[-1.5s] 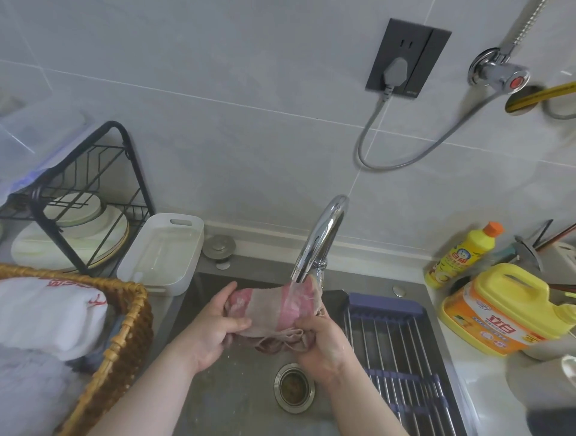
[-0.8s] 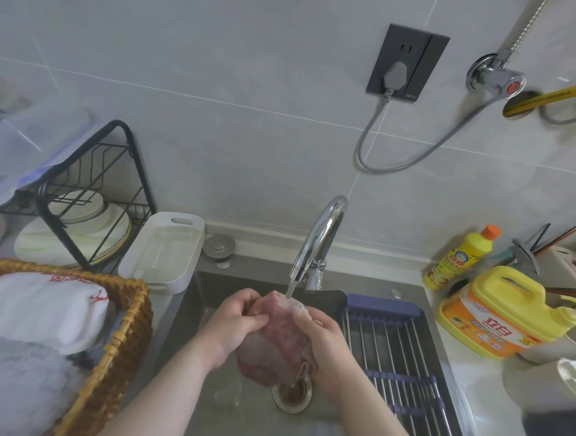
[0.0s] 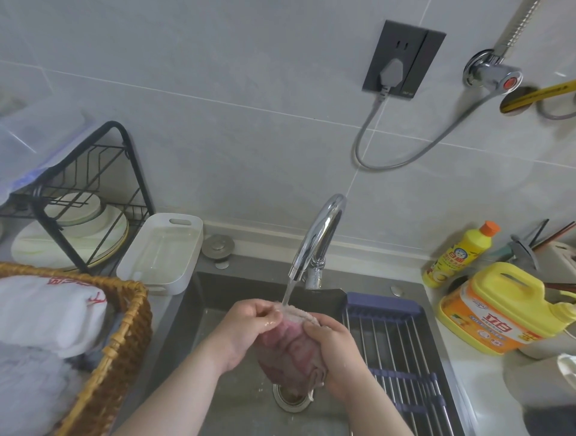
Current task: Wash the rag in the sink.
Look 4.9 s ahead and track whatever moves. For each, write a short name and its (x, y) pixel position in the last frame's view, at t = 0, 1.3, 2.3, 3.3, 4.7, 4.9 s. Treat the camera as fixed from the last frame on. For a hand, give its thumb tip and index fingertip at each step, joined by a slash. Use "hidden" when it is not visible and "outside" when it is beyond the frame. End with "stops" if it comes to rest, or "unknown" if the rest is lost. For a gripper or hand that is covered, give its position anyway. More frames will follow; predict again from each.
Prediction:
pink and white striped rag: (290, 351) (260, 322) (251, 322) (293, 327) (264, 347) (272, 343)
left hand: (279, 313)/(284, 319) (241, 282)/(248, 287) (253, 281)/(262, 287) (268, 314)/(275, 305) (255, 305)/(279, 309) (265, 319)/(271, 301)
right hand: (302, 329)/(295, 324) (297, 292)/(282, 311) (266, 336)/(281, 300) (312, 291)/(287, 297) (289, 352)/(268, 324) (290, 324)/(291, 332)

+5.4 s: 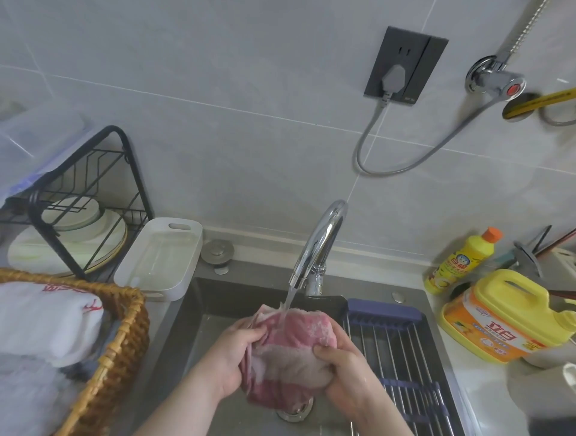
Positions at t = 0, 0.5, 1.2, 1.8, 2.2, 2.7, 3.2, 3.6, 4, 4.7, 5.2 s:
pink and white striped rag: (286, 356) (290, 344) (270, 359) (285, 347) (292, 353) (305, 345) (287, 369) (285, 357) (280, 346) (275, 330) (265, 340)
left hand: (268, 335)/(271, 326) (272, 326)/(269, 321) (276, 333)/(281, 330) (238, 329)/(233, 314) (247, 321)/(251, 320) (265, 333)/(291, 351) (273, 321)/(276, 310) (267, 309)/(270, 315) (260, 309)/(257, 316) (254, 313)/(242, 324) (246, 308)/(243, 309)
right hand: (311, 357)/(305, 318) (316, 343)/(312, 324) (290, 332)/(269, 334) (345, 324)/(319, 323) (324, 324)/(294, 327) (323, 318)/(293, 319) (313, 338)/(282, 371) (298, 354)/(289, 347) (301, 346)/(306, 340) (301, 318)/(297, 316) (297, 308)/(294, 318)

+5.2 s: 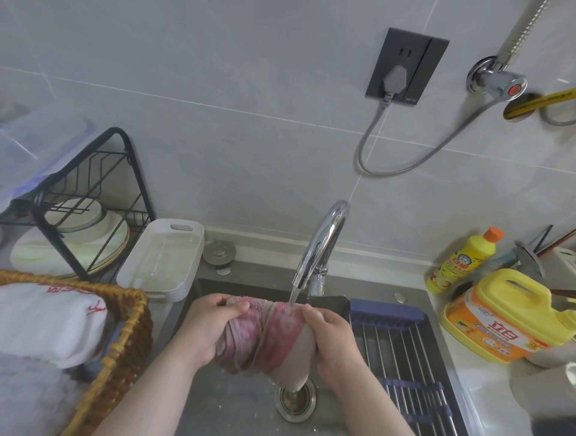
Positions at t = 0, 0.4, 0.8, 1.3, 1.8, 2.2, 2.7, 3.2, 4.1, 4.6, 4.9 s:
pink and white striped rag: (268, 340) (263, 345) (276, 333) (278, 333) (299, 338) (289, 348) (259, 339) (262, 343) (277, 341) (302, 356) (306, 358)
chrome faucet lever handle: (326, 303) (326, 303) (326, 303) (326, 303) (326, 303) (326, 303) (326, 303) (320, 300) (332, 300) (343, 308) (343, 308)
left hand: (249, 309)/(246, 309) (249, 299)/(268, 321) (258, 315)/(269, 311) (259, 330)/(251, 315) (281, 329)/(299, 335) (273, 323)/(274, 330) (251, 326)/(244, 321) (263, 330)/(259, 321) (276, 326)/(272, 315) (284, 331)/(284, 322) (278, 328)/(271, 328)
right hand: (300, 308)/(296, 318) (268, 339)/(254, 340) (314, 324)/(273, 339) (294, 334)/(293, 319) (307, 336)/(304, 314) (312, 339)/(309, 325) (288, 321)/(287, 319) (307, 305)/(311, 286) (325, 297)/(329, 283) (327, 359)/(313, 348) (334, 354)/(334, 339)

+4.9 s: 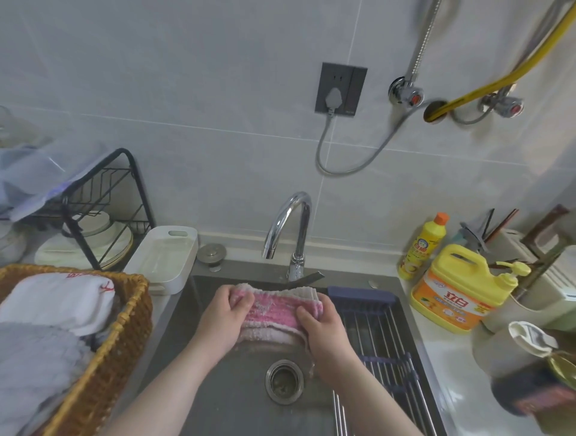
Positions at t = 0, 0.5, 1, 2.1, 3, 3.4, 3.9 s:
pink and white striped rag: (275, 315) (270, 326) (271, 323) (276, 334) (259, 317) (275, 296) (272, 298)
left hand: (251, 291)/(246, 294) (257, 322)/(246, 299) (264, 356)/(282, 342) (246, 325)/(266, 316) (262, 332)/(257, 333) (259, 293)/(271, 294) (254, 283)/(262, 281)
right hand: (297, 310)/(297, 299) (292, 314)/(290, 298) (279, 291)/(271, 275) (277, 373)/(279, 360) (287, 310)/(276, 290) (283, 316)/(280, 300) (278, 330)/(284, 294)

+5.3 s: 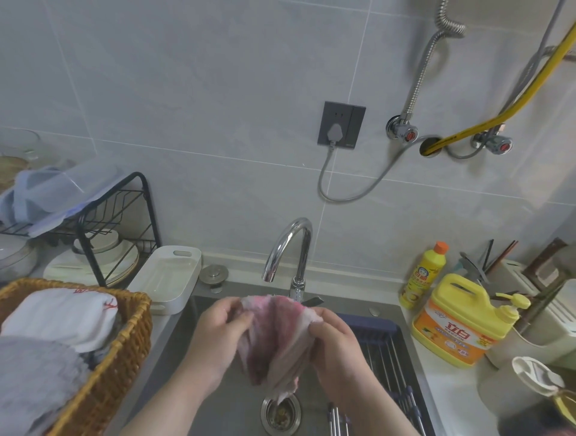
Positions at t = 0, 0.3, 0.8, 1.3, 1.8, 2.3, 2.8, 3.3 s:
pink and white striped rag: (275, 340) (281, 334) (290, 358) outside outside outside outside outside
left hand: (254, 311)/(256, 308) (234, 302)/(247, 294) (243, 311)/(259, 310) outside outside outside outside outside
right hand: (305, 333)/(298, 327) (335, 317)/(321, 311) (340, 352)/(333, 337) outside outside outside outside outside

